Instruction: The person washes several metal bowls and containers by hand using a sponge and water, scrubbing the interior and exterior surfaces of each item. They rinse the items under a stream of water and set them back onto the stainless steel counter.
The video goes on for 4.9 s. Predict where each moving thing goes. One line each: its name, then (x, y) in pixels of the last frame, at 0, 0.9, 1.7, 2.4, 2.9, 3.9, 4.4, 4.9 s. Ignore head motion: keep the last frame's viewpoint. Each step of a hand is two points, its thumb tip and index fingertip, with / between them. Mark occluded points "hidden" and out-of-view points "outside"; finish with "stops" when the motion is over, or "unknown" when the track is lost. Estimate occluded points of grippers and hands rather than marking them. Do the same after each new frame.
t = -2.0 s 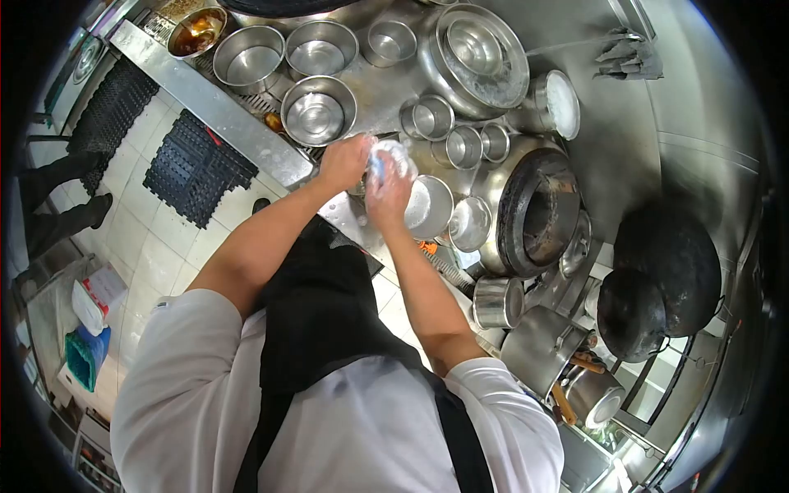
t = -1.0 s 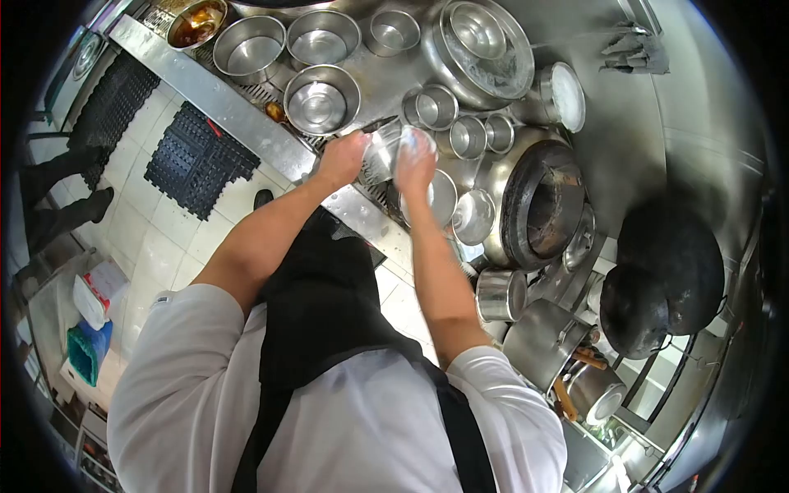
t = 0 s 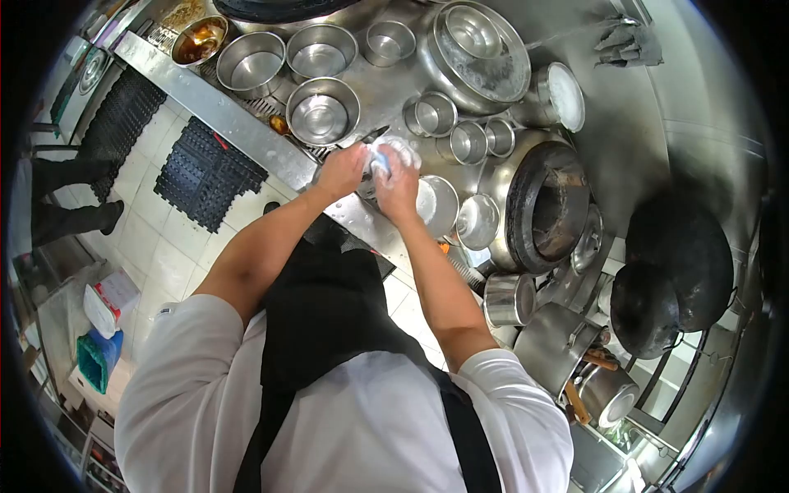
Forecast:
blue and green sponge: (391, 157) (412, 151) (495, 156) (560, 98) (443, 150) (440, 207) (382, 154) (355, 147)
round steel container: (375, 169) (380, 157) (401, 142) (386, 152) (401, 157) (412, 155) (402, 139) (398, 134)
left hand: (364, 152)/(363, 153) (346, 153)/(344, 145) (401, 164)/(396, 161) (357, 152)/(347, 133) (377, 151)/(375, 132) (416, 158)/(434, 130) (411, 140)/(425, 119) (409, 136)/(420, 116)
right hand: (381, 161)/(386, 144) (395, 159)/(408, 137) (530, 169)/(514, 149) (553, 93)/(558, 92) (448, 145)/(442, 143) (440, 215)/(441, 205) (371, 156)/(387, 143) (348, 151)/(348, 146)

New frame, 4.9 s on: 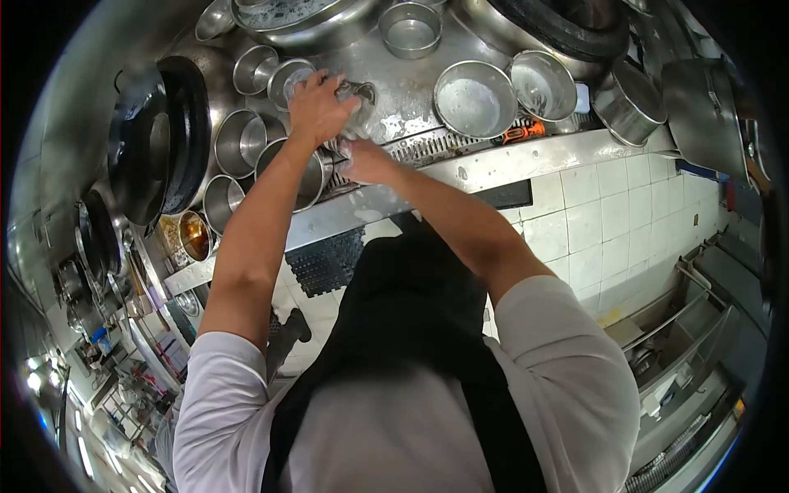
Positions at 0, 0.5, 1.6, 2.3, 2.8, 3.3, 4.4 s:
blue and green sponge: (346, 152) (349, 148) (360, 144) (365, 131) (371, 137) (393, 115) (385, 112)
round steel container: (348, 108) (354, 113) (363, 107) (380, 89) (388, 95) (385, 108) (398, 106)
left hand: (353, 100)/(340, 75) (360, 121)/(335, 83) (367, 107)/(356, 70) (392, 91)/(370, 55) (388, 101)/(383, 60) (353, 118)/(352, 109) (361, 110)/(356, 109)
right hand: (345, 161)/(343, 156) (336, 155)/(337, 148) (356, 159)/(355, 150) (360, 134)/(368, 133) (369, 148)/(365, 135) (396, 130)/(395, 123) (381, 122)/(382, 113)

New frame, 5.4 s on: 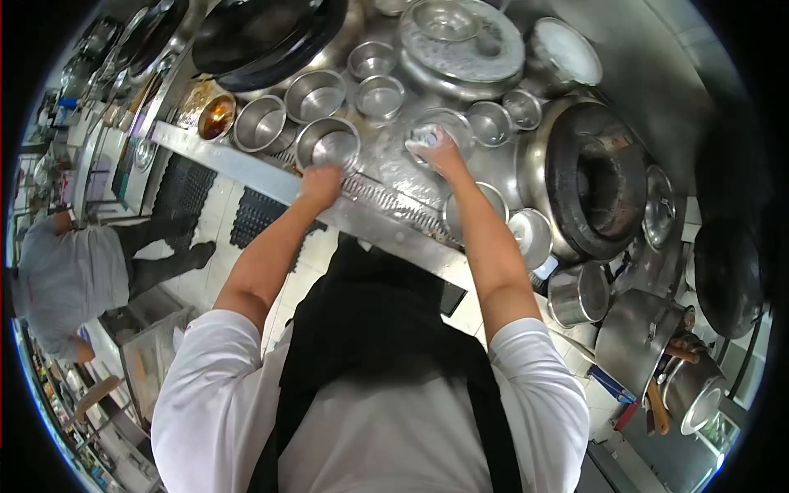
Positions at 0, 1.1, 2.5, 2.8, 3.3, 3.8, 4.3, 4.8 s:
blue and green sponge: (423, 137) (558, 47) (357, 148) (349, 157) (370, 155) (359, 145) (379, 141) (374, 143)
round steel container: (328, 147) (367, 167) (343, 162) (342, 160) (326, 160) (339, 156) (337, 160) (345, 158)
left hand: (335, 182)/(332, 177) (346, 166)/(351, 153) (336, 137)/(338, 144) (335, 140)/(336, 147) (305, 159)/(308, 155) (324, 146)/(328, 144) (310, 162)/(316, 154) (327, 152)/(328, 149)
right hand: (407, 146)/(424, 129) (562, 46)/(570, 43) (344, 162)/(359, 140) (332, 171)/(351, 149) (355, 173)/(370, 156) (344, 161)/(360, 144) (367, 142)/(387, 131) (361, 151)/(378, 137)

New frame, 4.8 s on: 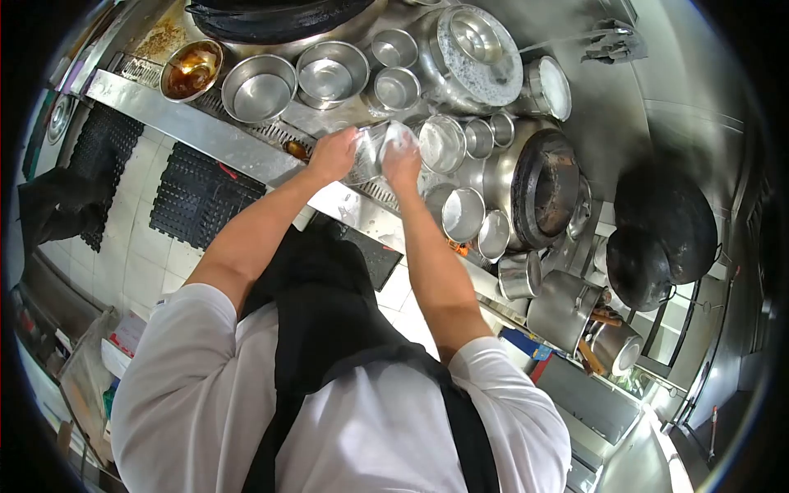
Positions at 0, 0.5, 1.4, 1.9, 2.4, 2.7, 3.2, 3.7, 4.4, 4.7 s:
blue and green sponge: (398, 141) (386, 145) (391, 130) (386, 134) (371, 151) (405, 144) (384, 124) (415, 134) (430, 163) (586, 92)
left hand: (353, 141)/(352, 138) (353, 141)/(354, 137) (349, 140)/(347, 136) (341, 146)/(341, 139) (346, 144)/(349, 137) (330, 157)/(333, 141) (353, 146)/(352, 142) (341, 131)/(345, 127) (323, 133)/(332, 138) (351, 131)/(342, 138)
right hand: (385, 147)/(400, 135) (375, 152)/(387, 137) (380, 134)/(394, 123) (368, 139)/(385, 127) (352, 167)/(365, 149) (400, 143)/(407, 141) (376, 127)/(385, 117) (409, 137)/(418, 126) (433, 160)/(438, 147) (582, 94)/(593, 89)

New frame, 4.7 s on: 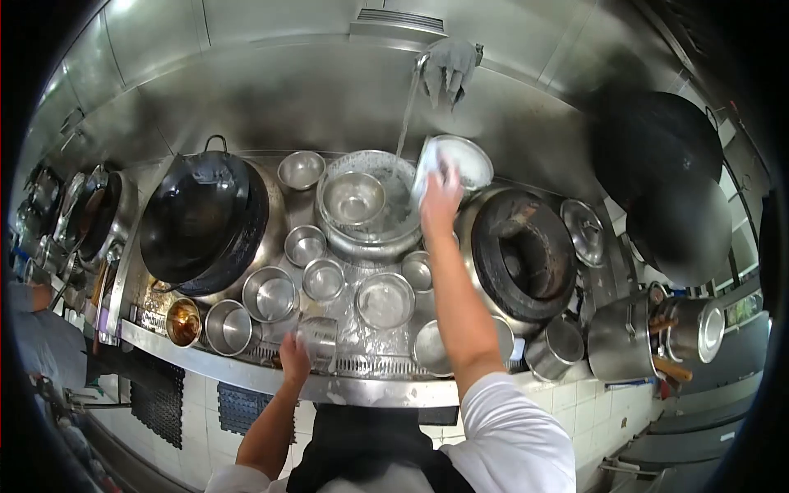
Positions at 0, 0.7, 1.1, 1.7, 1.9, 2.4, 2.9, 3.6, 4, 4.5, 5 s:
blue and green sponge: (434, 166) (403, 72) (402, 199) (329, 320) (330, 352) (324, 368) (332, 343) (331, 357) (353, 335) (330, 347) (334, 339)
round steel container: (317, 344) (318, 339) (317, 328) (323, 333) (332, 331) (334, 325) (334, 329) (335, 326) (337, 329) (336, 326) (348, 339)
left hand: (299, 336)/(297, 343) (301, 321)/(300, 326) (328, 351)/(329, 347) (308, 327)/(301, 317) (324, 342)/(324, 315) (333, 340)/(333, 304) (348, 327)/(338, 299) (357, 322)/(346, 295) (354, 330)/(347, 297) (346, 327)/(340, 299) (322, 343)/(319, 334)
right hand: (430, 173)/(439, 154) (406, 59)/(417, 46) (395, 194)/(398, 183) (335, 330)/(328, 311) (315, 355)/(314, 344) (312, 350)/(314, 343) (329, 343)/(328, 339) (327, 358)/(328, 358) (342, 347)/(342, 347) (320, 350)/(318, 346) (338, 343)/(339, 336)

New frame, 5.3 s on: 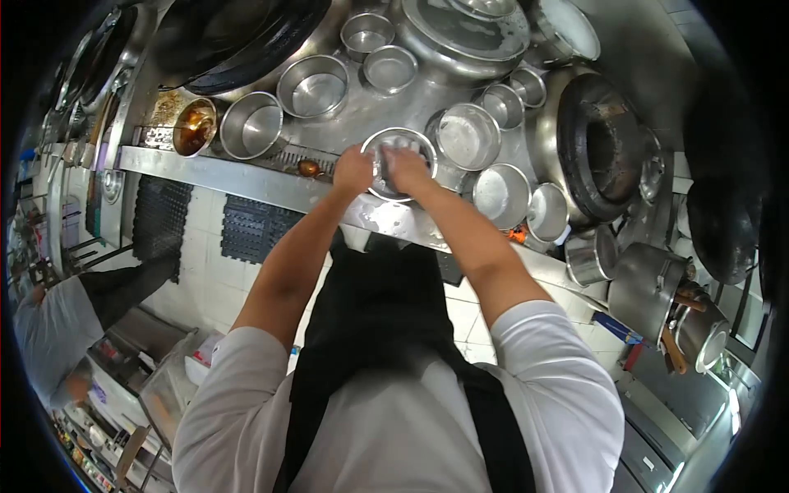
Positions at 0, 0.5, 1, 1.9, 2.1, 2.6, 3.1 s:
blue and green sponge: (386, 163) (396, 201) (535, 163) (439, 122) (378, 133) (376, 129) (383, 117)
round steel container: (398, 163) (398, 164) (544, 146) (524, 156) stops
round steel container: (313, 86) (313, 86) (313, 86) (368, 128) (369, 146) (381, 139) (375, 140)
left hand: (368, 151)/(362, 150) (374, 150)/(368, 151) (402, 161)/(392, 139) (352, 116)/(346, 116) (353, 119)/(358, 121) (355, 118)/(361, 125) (363, 130)/(364, 132)
right hand: (387, 168)/(386, 153) (403, 209)/(392, 200) (532, 176)/(539, 149) (430, 134)/(439, 105) (370, 158)/(364, 124) (371, 140)/(370, 113) (380, 127)/(378, 104)

